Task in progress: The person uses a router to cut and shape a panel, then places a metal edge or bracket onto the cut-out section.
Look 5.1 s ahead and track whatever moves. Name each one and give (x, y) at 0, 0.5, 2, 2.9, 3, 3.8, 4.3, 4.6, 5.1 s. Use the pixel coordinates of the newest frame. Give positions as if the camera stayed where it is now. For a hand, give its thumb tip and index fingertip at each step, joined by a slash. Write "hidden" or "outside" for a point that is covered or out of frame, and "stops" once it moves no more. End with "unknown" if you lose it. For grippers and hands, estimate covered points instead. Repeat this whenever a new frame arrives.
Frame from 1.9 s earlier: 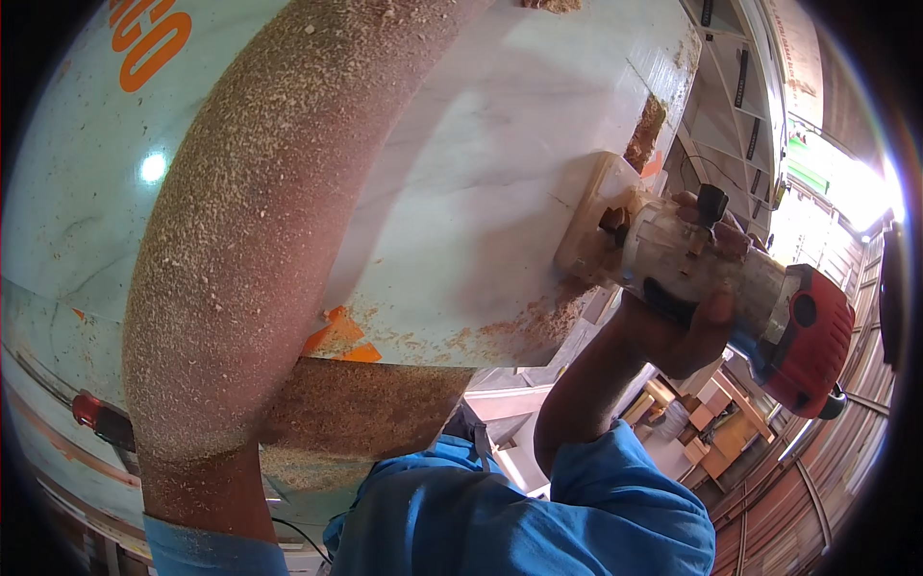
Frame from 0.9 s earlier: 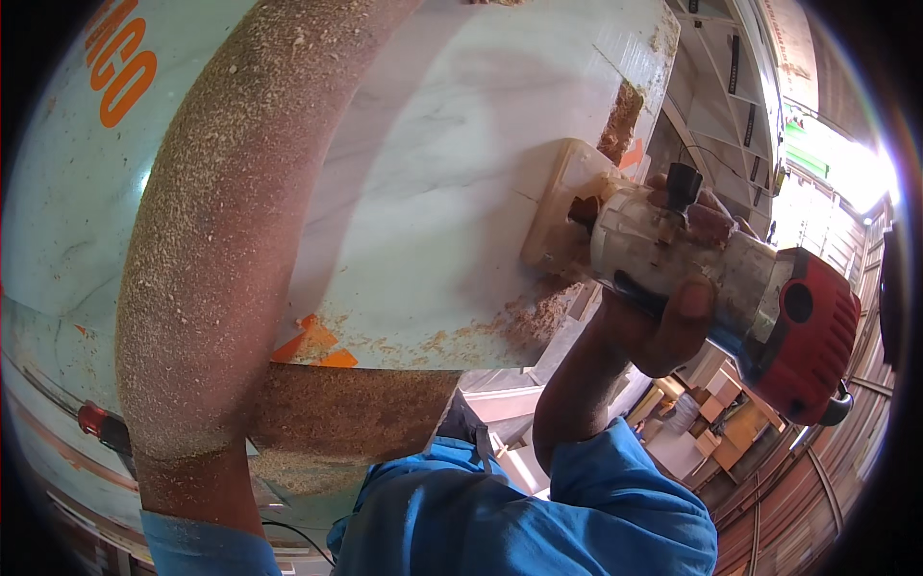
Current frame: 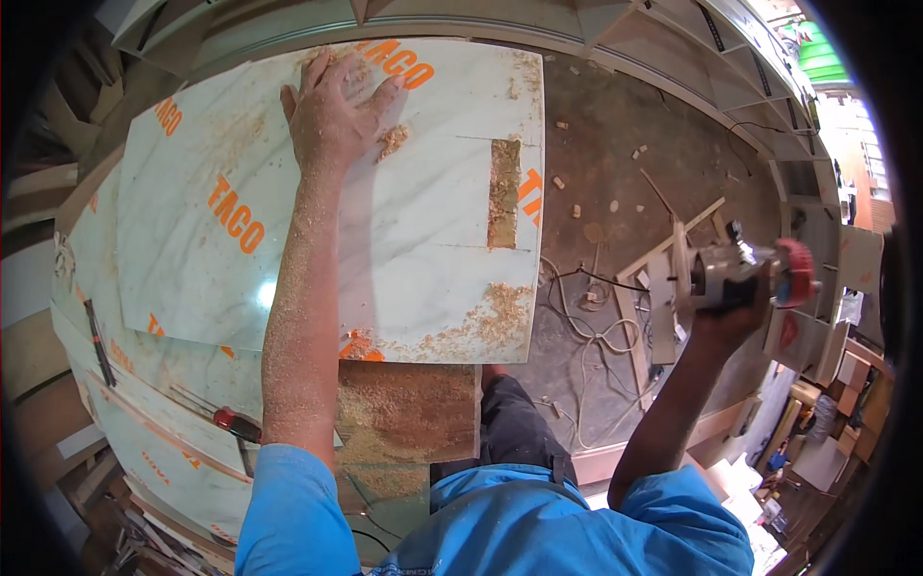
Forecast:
red and silver trim router: (738, 275) (635, 335) (654, 226) (569, 176) (565, 200) (563, 139) (574, 116) (569, 102) (569, 164)
left hand: (397, 86)/(346, 58) (383, 115)/(353, 90) (368, 70)/(316, 49) (386, 74)/(319, 47) (383, 73)/(315, 47) stops
right hand: (767, 273)/(758, 252) (655, 324)/(644, 317) (625, 236)/(631, 172) (539, 179)/(560, 137) (534, 195)/(553, 156) (518, 130)/(551, 96) (535, 109)/(563, 84) (535, 90)/(569, 66) (539, 161)/(567, 125)

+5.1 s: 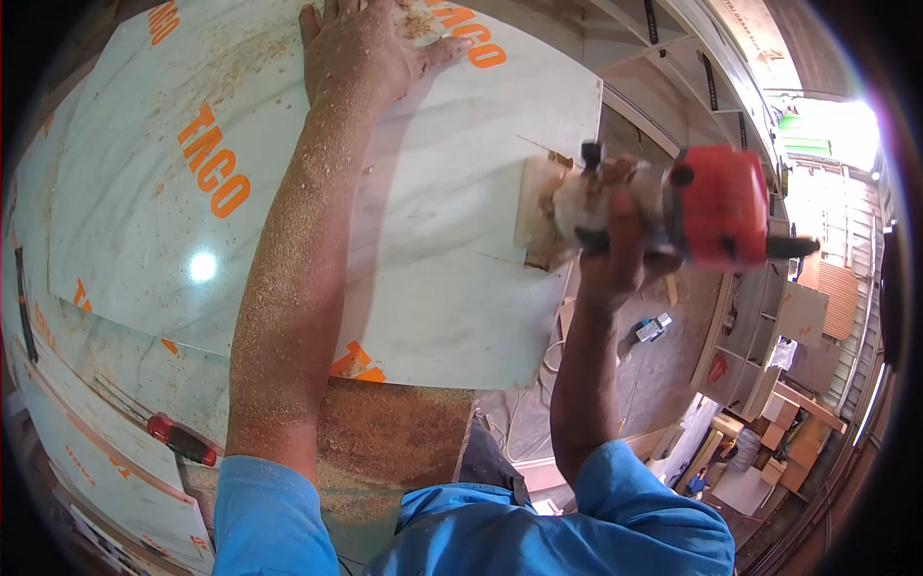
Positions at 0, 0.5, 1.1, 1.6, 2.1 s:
red and silver trim router: (652, 206) (694, 305) (572, 333) (583, 328) (588, 342)
left hand: (449, 46)/outside (391, 16)/outside (375, 11)/outside (394, 17)/outside (402, 22)/(369, 6)
right hand: (627, 195)/(656, 168) (715, 305)/(698, 280) (588, 320)/(578, 317) (598, 319)/(586, 314) (604, 331)/(595, 327)

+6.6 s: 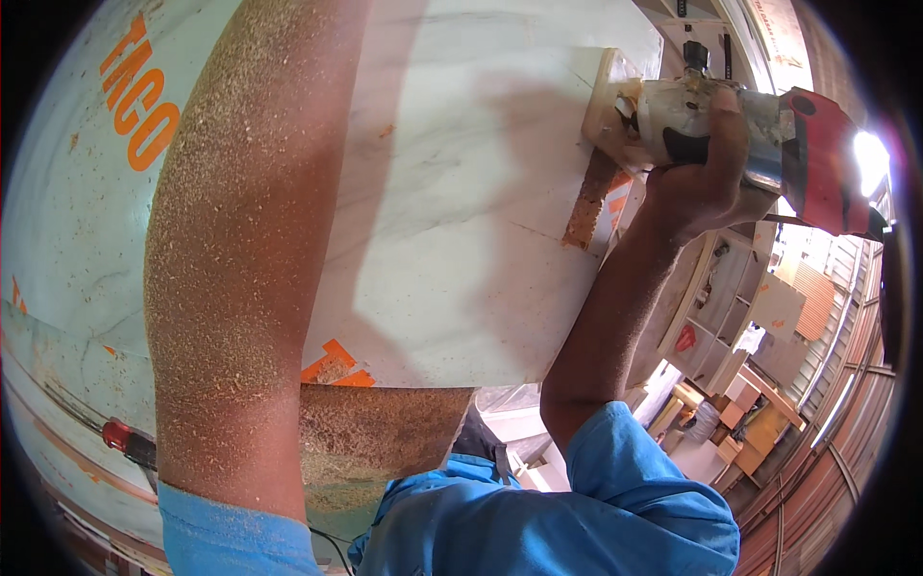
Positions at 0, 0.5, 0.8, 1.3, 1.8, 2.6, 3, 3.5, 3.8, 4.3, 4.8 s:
red and silver trim router: (736, 137) (800, 289) (734, 334) (720, 384) (543, 239) (448, 203) (464, 214) stops
right hand: (727, 96)/(746, 96) (788, 274)/(804, 250) (669, 312)/(692, 277) (619, 364)/(650, 307) (516, 224)/(516, 226) (440, 194)/(438, 200) (450, 226)/(443, 232) (519, 323)/(519, 327) (480, 355)/(481, 358) (594, 246)/(587, 243) (608, 281)/(603, 276)

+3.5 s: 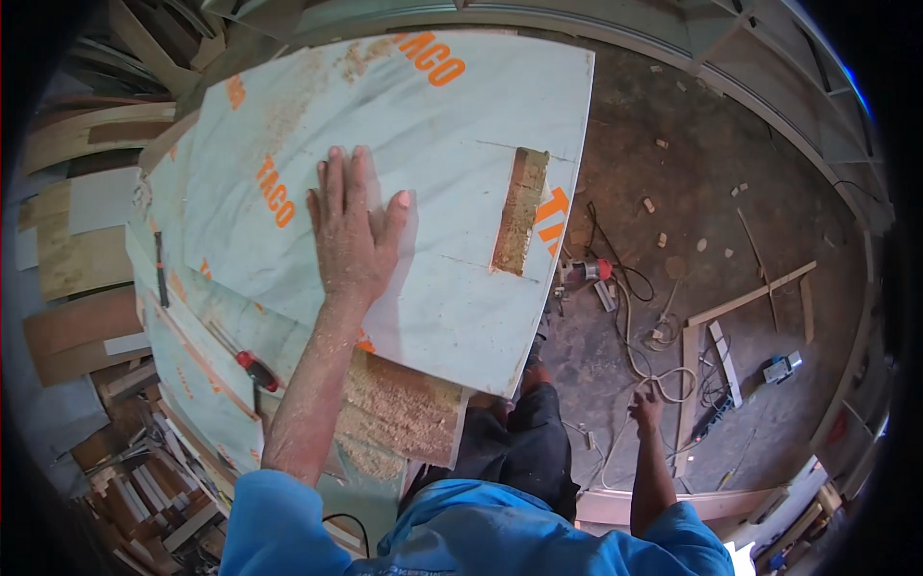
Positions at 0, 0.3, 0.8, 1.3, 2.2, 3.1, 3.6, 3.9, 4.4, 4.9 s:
left hand: (398, 199)/(356, 152) (401, 203)/(358, 155) (500, 254)/(467, 152) (470, 185)/(459, 174) (288, 452)/(303, 455) (312, 433)/(317, 429) (315, 413)/(318, 414) (310, 410)/(312, 412) stops
right hand: (633, 389)/(634, 394) (589, 416)/(592, 420) (644, 293)/(646, 291) (648, 328)/(651, 324) (512, 255)/(523, 221) (475, 445)/(482, 428) (565, 398)/(575, 395) (541, 326)/(540, 314) (579, 399)/(582, 392) (612, 431)/(613, 432)

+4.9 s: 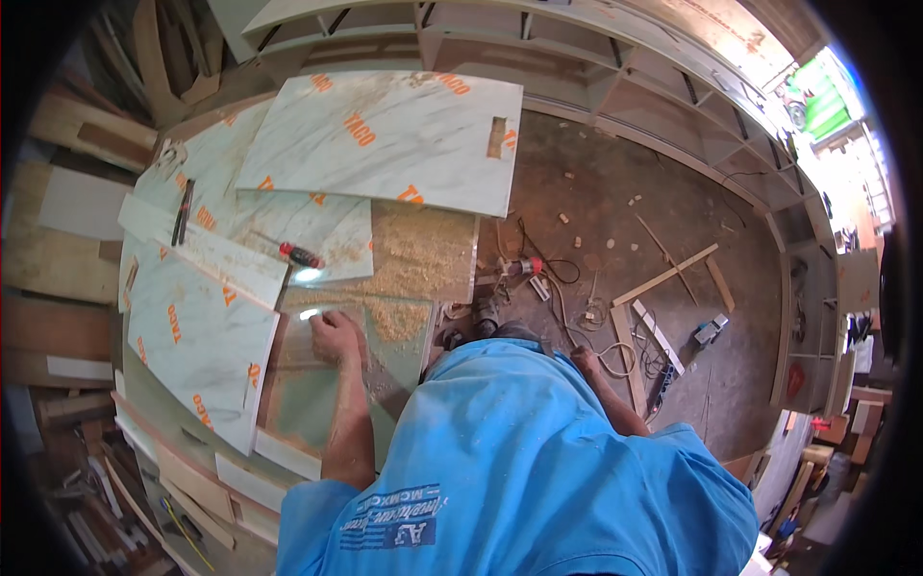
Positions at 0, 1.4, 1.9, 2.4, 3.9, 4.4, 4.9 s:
left hand: (325, 313)/(322, 322) (527, 453)/(525, 460) (477, 458)/(485, 461) (518, 468)/(521, 474) (530, 398)/(516, 395) (354, 368)/(343, 370) (317, 403)/(295, 395)
right hand: (567, 356)/(568, 359) (553, 263)/(554, 270) (483, 159)/(474, 168) (478, 122)/(470, 125) (613, 335)/(615, 338) (557, 334)/(559, 336) (529, 300)/(533, 294)

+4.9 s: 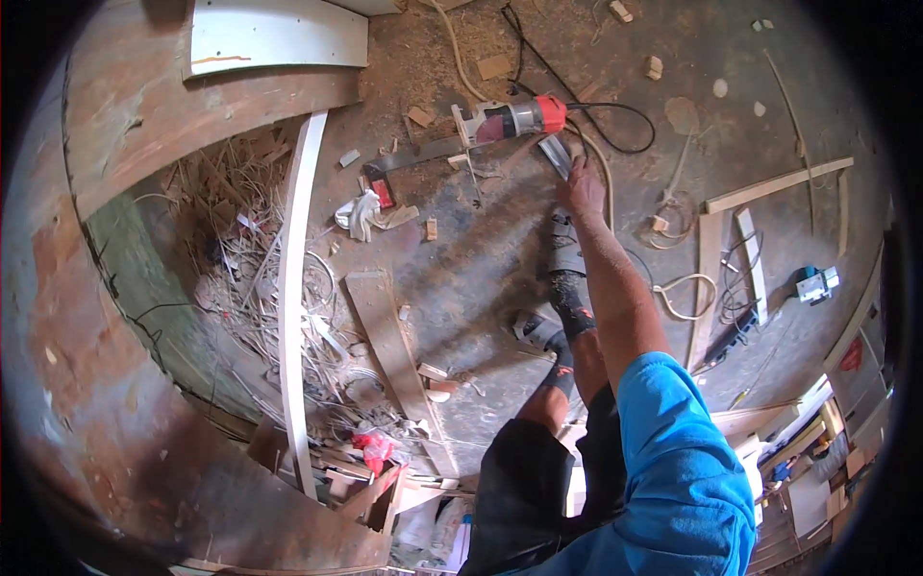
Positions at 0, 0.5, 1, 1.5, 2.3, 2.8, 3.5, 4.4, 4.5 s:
metal recessed handle bracket: (557, 157) (625, 233) hidden hidden hidden hidden hidden hidden hidden
left hand: (187, 547)/(168, 551) (188, 532)/(189, 523) (183, 497)/(183, 497) unknown
right hand: (568, 177)/(577, 163) (614, 246)/(589, 230) unknown

